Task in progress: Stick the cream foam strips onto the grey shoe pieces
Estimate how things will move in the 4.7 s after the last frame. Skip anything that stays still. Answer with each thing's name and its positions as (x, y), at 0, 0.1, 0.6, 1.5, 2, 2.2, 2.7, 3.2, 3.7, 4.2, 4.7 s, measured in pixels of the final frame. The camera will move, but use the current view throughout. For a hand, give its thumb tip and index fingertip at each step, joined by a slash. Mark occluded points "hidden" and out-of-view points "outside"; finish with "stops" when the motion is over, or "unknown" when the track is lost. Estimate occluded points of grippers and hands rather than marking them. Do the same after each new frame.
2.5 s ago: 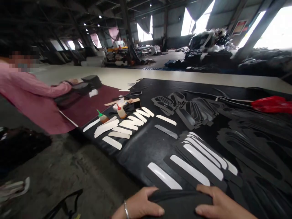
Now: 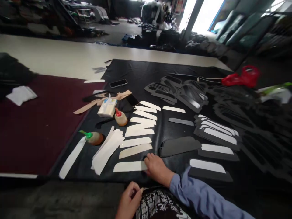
cream foam strip: (131, 166) (134, 166) (157, 160) (186, 146) (179, 141) (178, 141) (178, 142) (182, 140) stops
left hand: (143, 188)/(140, 195) (143, 188)/(141, 189) (163, 162)/(158, 152) (181, 155)/(181, 145) (175, 153)/(175, 146) (174, 153)/(174, 145) (172, 153)/(174, 146) (173, 152)/(174, 146) (173, 152)/(174, 147) (172, 154)/(176, 147) (173, 155)/(177, 146)
right hand: (147, 171)/(146, 165) (148, 175)/(148, 166) (170, 174)/(170, 172) (190, 151)/(186, 146) (186, 145)/(182, 139) (185, 144)/(181, 139) (185, 146)/(181, 140) (196, 140)/(196, 140) stops

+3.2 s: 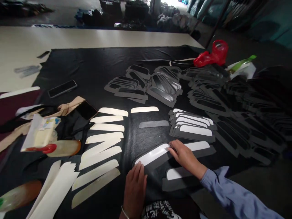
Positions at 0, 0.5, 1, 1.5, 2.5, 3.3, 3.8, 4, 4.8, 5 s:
cream foam strip: (152, 155) (154, 155) (154, 154) (153, 154) (147, 159) (144, 159) (148, 152) (148, 150) (189, 176) (180, 177)
grey shoe piece: (155, 162) (155, 162) (155, 162) (155, 162) (155, 162) (147, 165) (146, 156) (146, 153) (190, 185) (182, 186)
left hand: (143, 175)/(144, 166) (144, 174)/(145, 166) (144, 175)/(148, 164) (146, 176)/(148, 163) (148, 178)/(147, 162) (147, 193)/(151, 182) (151, 182)/(151, 170) (151, 182)/(151, 170) (145, 182)/(148, 170) (143, 188)/(147, 176)
right hand: (169, 148)/(169, 147) (170, 146)/(170, 148) (170, 144)/(170, 147) (169, 144)/(172, 146) (157, 172)/(147, 152) (154, 171)/(147, 151) (153, 164)/(148, 147) (153, 161)/(147, 147) (199, 189)/(188, 168) (180, 180)/(172, 166)

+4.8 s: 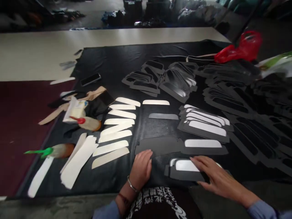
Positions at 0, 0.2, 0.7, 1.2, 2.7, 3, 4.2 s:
cream foam strip: (192, 165) (182, 163) stops
cream foam strip: (110, 157) (110, 157) (108, 160) (102, 164) (167, 138) (158, 143) (156, 143)
grey shoe piece: (192, 173) (184, 170) stops
left hand: (149, 162)/(153, 153) (147, 166)/(151, 157) (107, 171)/(110, 168) (109, 178)/(112, 170) (147, 156)/(143, 144) (147, 157)/(146, 151) (146, 154)/(148, 146)
right hand: (201, 180)/(192, 160) (182, 167)/(176, 154) (123, 163)/(126, 159) (108, 172)/(111, 163) (170, 144)/(171, 139) (160, 147)/(157, 141) (163, 145)/(161, 137)

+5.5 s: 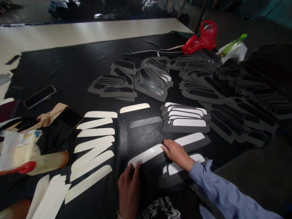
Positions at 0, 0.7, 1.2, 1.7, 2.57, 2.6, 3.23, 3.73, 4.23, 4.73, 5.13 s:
cream foam strip: (147, 155) (142, 159) (142, 157) (142, 159) (186, 168) (186, 168) (188, 166) (188, 167) (191, 163) stops
cream foam strip: (89, 182) (89, 182) (89, 182) (89, 182) (89, 182) (89, 182) (89, 182) (89, 182) (89, 182) (89, 183) (84, 203)
grey shoe piece: (150, 162) (150, 162) (150, 162) (146, 164) (186, 177) (186, 177) (191, 174) (191, 175) (182, 181) stops
left hand: (134, 175)/(139, 163) (135, 176)/(139, 165) (138, 174)/(139, 164) (135, 177)/(133, 166) (147, 184)/(148, 174) (149, 185)/(150, 174) (176, 181)/(180, 173) (186, 194)/(187, 175) (152, 189)/(150, 189) outside (88, 217)/(98, 196)
right hand: (163, 146)/(165, 148) (135, 154)/(129, 142) (147, 150)/(141, 138) (154, 170)/(146, 149) (200, 183)/(192, 159) (200, 183)/(192, 159) (203, 176)/(197, 162) (208, 169)/(199, 161) (185, 159)/(183, 151) (101, 180)/(99, 175) (98, 216)/(102, 203)

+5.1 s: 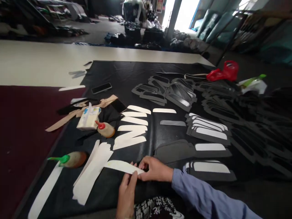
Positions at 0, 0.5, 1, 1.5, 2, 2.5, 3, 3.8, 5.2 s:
cream foam strip: (125, 167) (166, 163) (171, 152) (170, 151) (170, 152) (172, 150) (171, 151) (170, 151) (172, 150)
left hand: (136, 171)/(135, 165) (162, 164)/(164, 156) (170, 166)/(170, 155) (168, 161)/(167, 153) (168, 161)/(168, 153) (167, 161)/(167, 154) (168, 161)/(168, 155) (167, 162)/(169, 154) (168, 161)/(170, 153)
right hand: (138, 177)/(140, 170) (172, 166)/(168, 157) (180, 153)/(176, 147) (179, 150)/(175, 146) (177, 150)/(174, 147) (190, 146)/(191, 148) (187, 146)/(190, 148) (187, 146)/(189, 149) (184, 137)/(181, 134)

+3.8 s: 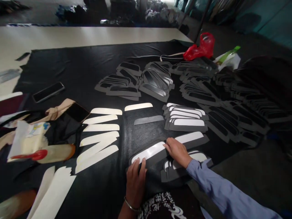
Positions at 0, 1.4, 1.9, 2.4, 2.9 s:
cream foam strip: (149, 153) (149, 152) (145, 155) (152, 147) (185, 165)
grey shoe piece: (151, 160) (151, 160) (148, 164) (150, 159) (188, 174)
left hand: (144, 169)/(145, 160) (144, 169)/(145, 159) (142, 173)/(139, 161) (144, 181)/(147, 172) (148, 177)/(151, 170)
right hand: (165, 144)/(168, 146) (158, 139)/(156, 135) (161, 161)/(149, 147) (170, 162)/(157, 140) (204, 179)/(192, 159)

